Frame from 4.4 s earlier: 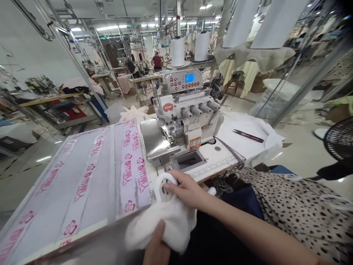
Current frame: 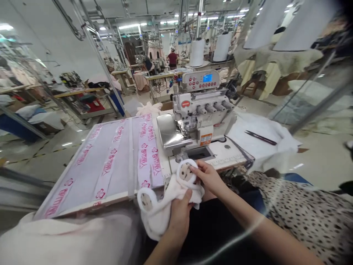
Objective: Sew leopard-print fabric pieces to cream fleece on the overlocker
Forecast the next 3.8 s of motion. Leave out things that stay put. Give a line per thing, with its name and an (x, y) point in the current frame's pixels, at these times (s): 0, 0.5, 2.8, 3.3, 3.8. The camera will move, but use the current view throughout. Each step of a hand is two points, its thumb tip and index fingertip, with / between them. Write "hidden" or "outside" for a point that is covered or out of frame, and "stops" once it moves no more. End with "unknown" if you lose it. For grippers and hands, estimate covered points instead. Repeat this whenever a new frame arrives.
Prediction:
cream fleece hood with leopard-print lining and ears: (168, 202) (176, 209) hidden hidden (171, 170)
left hand: (190, 188)/(185, 178) (195, 198)/(186, 189) unknown
right hand: (190, 166)/(193, 170) (192, 168)/(195, 177) unknown

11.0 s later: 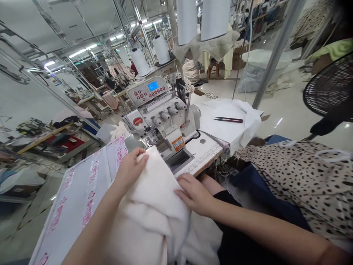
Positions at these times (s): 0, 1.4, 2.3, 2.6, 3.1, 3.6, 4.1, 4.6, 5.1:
cream fleece hood with leopard-print lining and ears: (154, 210) (154, 192) (153, 193) (151, 193) (151, 197) (152, 200) (152, 196) (148, 206) (154, 233)
left hand: (148, 155)/(146, 156) (148, 149)/(146, 152) (136, 142)/(139, 142) (134, 135)/(136, 134) (126, 216)/(124, 204) (117, 193)/(101, 187) (88, 182)/(89, 189) (113, 229)/(89, 219) outside
right hand: (176, 192)/(178, 193) (170, 185)/(184, 187) (165, 170)/(176, 172) (159, 163)/(166, 163) (169, 202)/(169, 196) (184, 245)/(184, 243) (190, 241)/(190, 243) (189, 251)/(188, 251) outside

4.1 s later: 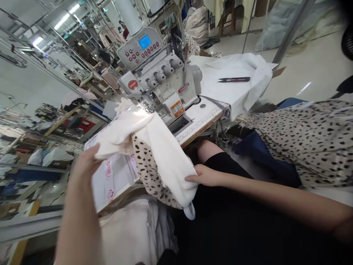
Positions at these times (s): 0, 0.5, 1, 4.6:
cream fleece hood with leopard-print lining and ears: (154, 153) (151, 159) (154, 170) hidden
left hand: (100, 142)/(102, 149) (125, 173)/(106, 167) (155, 220)/(156, 215) unknown
right hand: (185, 181)/(187, 184) (184, 187)/(185, 188) (188, 209)/(183, 199) unknown

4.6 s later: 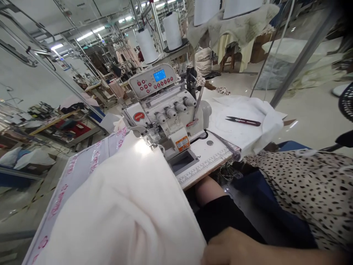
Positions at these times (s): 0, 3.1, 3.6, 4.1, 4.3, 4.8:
cream fleece hood with leopard-print lining and ears: hidden (133, 200) (140, 191) (146, 192) stops

